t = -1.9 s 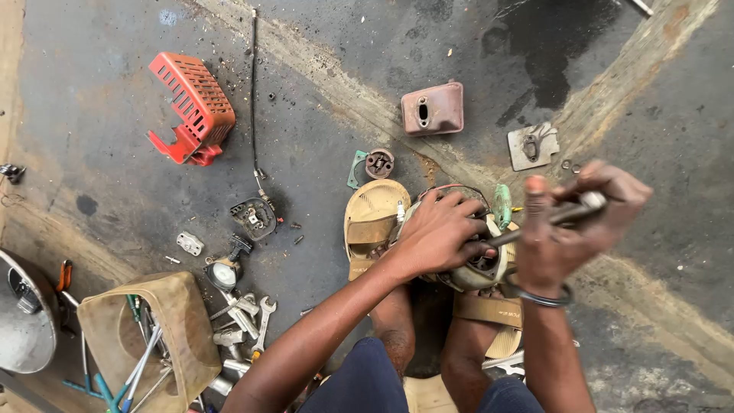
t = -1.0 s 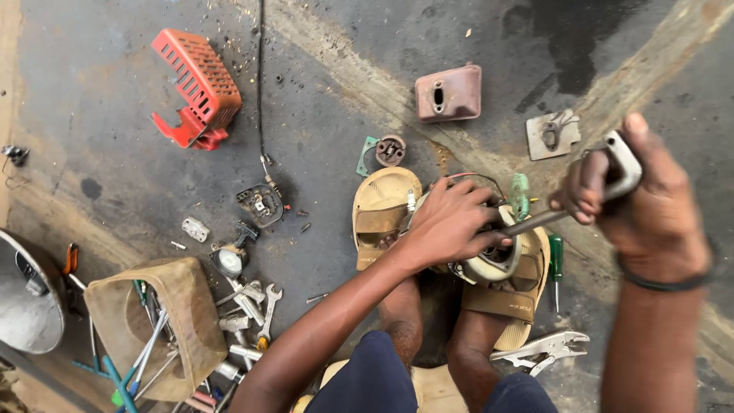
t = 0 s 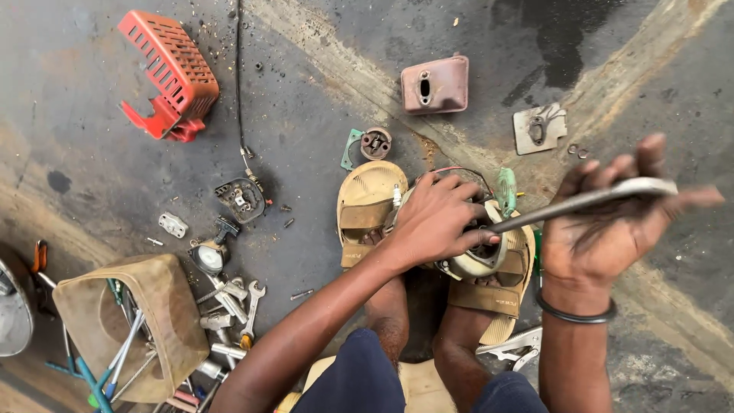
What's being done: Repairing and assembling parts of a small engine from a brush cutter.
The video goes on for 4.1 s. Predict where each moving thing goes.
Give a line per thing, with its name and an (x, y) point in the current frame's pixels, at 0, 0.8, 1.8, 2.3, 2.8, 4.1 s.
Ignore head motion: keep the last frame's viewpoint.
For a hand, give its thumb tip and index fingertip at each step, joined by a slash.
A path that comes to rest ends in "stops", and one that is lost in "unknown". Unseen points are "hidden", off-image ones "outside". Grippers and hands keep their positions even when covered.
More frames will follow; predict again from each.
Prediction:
small engine with cream housing: (462, 232) (464, 239) (476, 240) stops
L-shaped steel socket wrench: (585, 202) (562, 228) (545, 232) (595, 220) (566, 232) (561, 217)
left hand: (495, 245)/(478, 219) (488, 252)/(485, 225) (505, 250)/(499, 233) (508, 239)/(508, 222) (502, 211)/(492, 204) (490, 259)/(493, 238)
right hand: (708, 204)/(642, 165) (644, 133)/(542, 99) (568, 149)/(598, 110) outside (679, 178)/(647, 227) (597, 229)/(557, 197)

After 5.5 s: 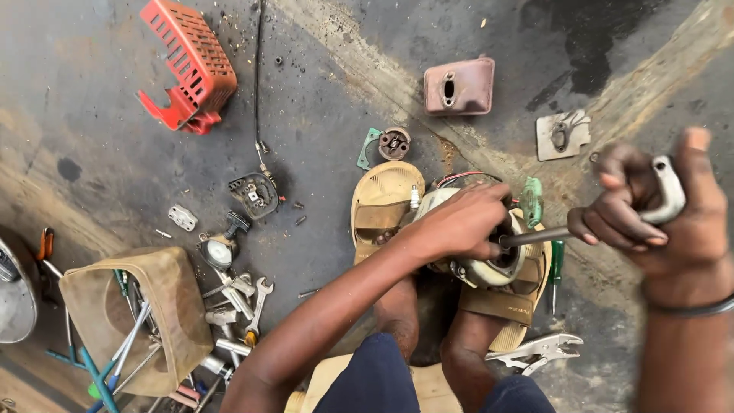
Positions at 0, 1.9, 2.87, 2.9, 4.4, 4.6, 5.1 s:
L-shaped steel socket wrench: (579, 229) (545, 206) (568, 221) (564, 220) (594, 227) (603, 208) (601, 218)
left hand: (493, 253)/(492, 228) (491, 253)/(490, 224) (486, 251)/(491, 228) (486, 250)/(493, 227) (496, 259)/(496, 233) (498, 258)/(496, 233) (515, 254)/(512, 238)
right hand: (712, 203)/(662, 191) (699, 204)/(674, 210) (689, 156)/(611, 219) (685, 147)/(619, 230) (680, 216)/(617, 175) (677, 222)/(607, 156) (720, 162)/(563, 152)

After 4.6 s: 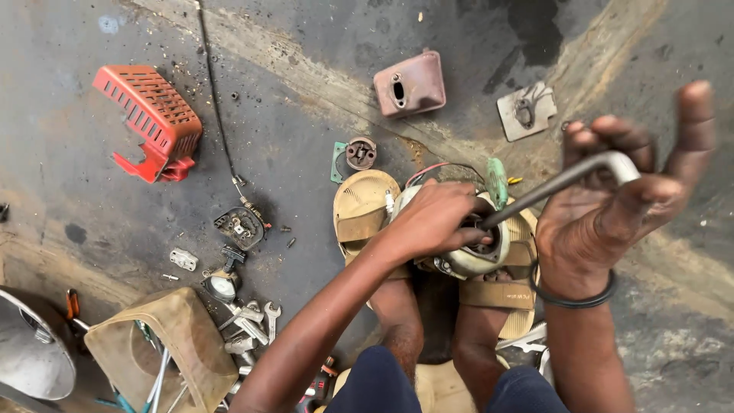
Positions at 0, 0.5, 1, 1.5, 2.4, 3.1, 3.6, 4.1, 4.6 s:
small engine with cream housing: (454, 232) (449, 236) (452, 233) (449, 231) (445, 227) (446, 232) (455, 233) (468, 243) (468, 243)
L-shaped steel socket wrench: (560, 184) (567, 193) (566, 199) (560, 197) (572, 190) (570, 174) (643, 201) (566, 215) (566, 215)
short steel socket: hidden hidden hidden hidden hidden hidden (489, 229) (446, 193) (444, 183)
left hand: (488, 245)/(484, 220) (502, 239)/(498, 224) (499, 244)/(491, 226) (496, 246)/(482, 226) (504, 245)/(483, 213) (489, 245)/(482, 224) (483, 243)/(488, 218) (437, 193)/(439, 173) (439, 179)/(442, 156)
right hand: (636, 187)/(562, 127) (673, 116)/(524, 129) (541, 201)/(554, 162) (541, 197)/(549, 145) (522, 194)/(545, 170) (561, 158)/(568, 154) (658, 177)/(673, 175) (526, 227)/(534, 209) (488, 259)/(469, 237)

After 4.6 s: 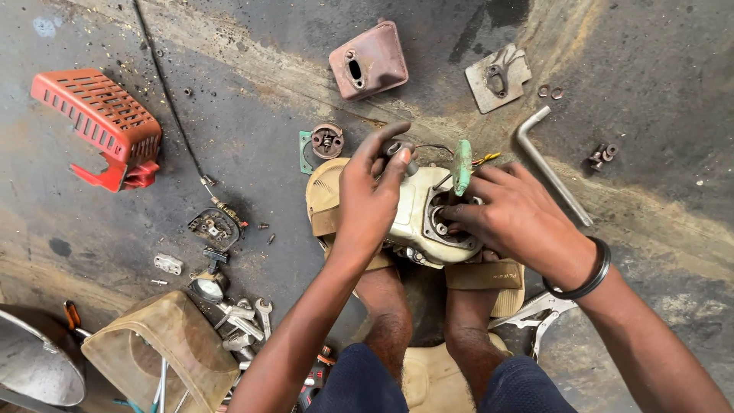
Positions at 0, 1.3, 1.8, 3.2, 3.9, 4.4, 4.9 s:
small engine with cream housing: (420, 218) (420, 218) (421, 226) (415, 223) (411, 229) (411, 242) (417, 237)
short steel socket: (405, 157) (441, 150) stops
small brass-coloured nut: hidden (592, 160) (610, 147) (618, 131) stops
left hand: (406, 153)/(408, 127) (400, 127)/(402, 103) (402, 171)/(394, 150) (396, 176)/(381, 155) (407, 271)/(379, 169) (398, 285)/(357, 202) (403, 281)/(367, 216)
right hand: (466, 232)/(445, 211) (590, 168)/(603, 147) (609, 153)/(618, 140) (641, 155)/(635, 151) (471, 234)/(491, 203) (486, 232)/(479, 210) (481, 218)/(465, 200)

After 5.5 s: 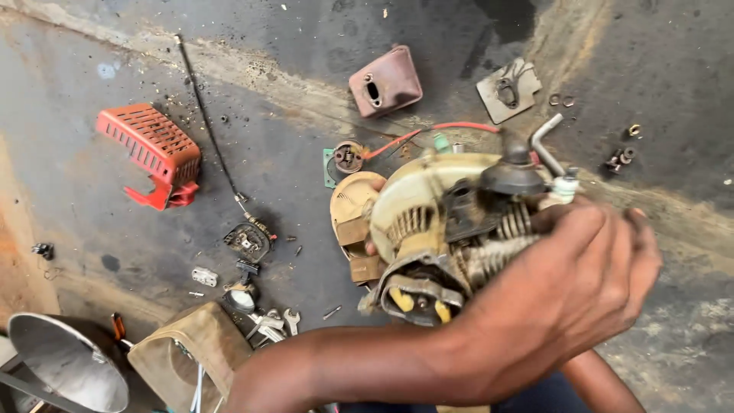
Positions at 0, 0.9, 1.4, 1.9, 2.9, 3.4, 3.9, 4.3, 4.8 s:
small engine with cream housing: (459, 235) (402, 233) (348, 251) (383, 245) (422, 275) (407, 246) (473, 219) (469, 192) (440, 178)
green T-handle key: (442, 142) (463, 158) (545, 109) (668, 126) stops
green-handled screwdriver: (555, 220) (555, 220) (555, 220) (555, 220) (560, 338) (651, 241) (561, 24) stops
left hand: (578, 255)/(605, 202) (424, 290)/(378, 190) (366, 302)/(308, 219) (326, 264)/(355, 219) (338, 234)/(382, 200) (345, 250)/(371, 197) (523, 298)/(470, 169) (553, 279)/(554, 115) (512, 226)/(454, 109)
right hand: (532, 245)/(525, 233) (516, 140)/(431, 137) (461, 142)/(433, 143) (564, 215)/(598, 198) (576, 346)/(515, 326) (623, 328)/(611, 297) (588, 128)/(449, 92) (583, 101)/(480, 72) (501, 134)/(414, 128)

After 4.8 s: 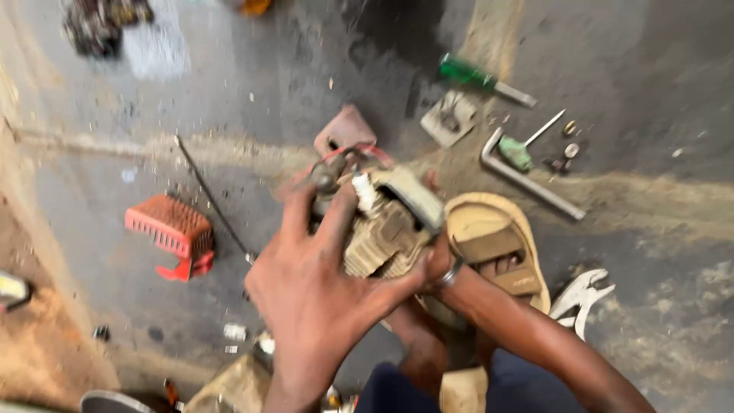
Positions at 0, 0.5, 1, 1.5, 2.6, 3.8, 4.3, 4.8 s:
small engine with cream housing: (381, 224) (371, 195) (412, 195) (409, 192) (361, 197) outside stops
green T-handle key: (516, 153) (516, 153) (495, 147) (527, 158) (490, 167) hidden hidden hidden
left hand: (420, 258)/(348, 177) (383, 197)/(321, 163) (423, 184)/(368, 167) (413, 180)/(363, 161) (457, 301)/(455, 255) (366, 396)/(353, 395) (402, 380)/(381, 367) outside
right hand: (438, 175)/(372, 181) (523, 157)/(556, 119) (518, 157)/(536, 130) (534, 166)/(557, 147) (416, 204)/(380, 161) unknown

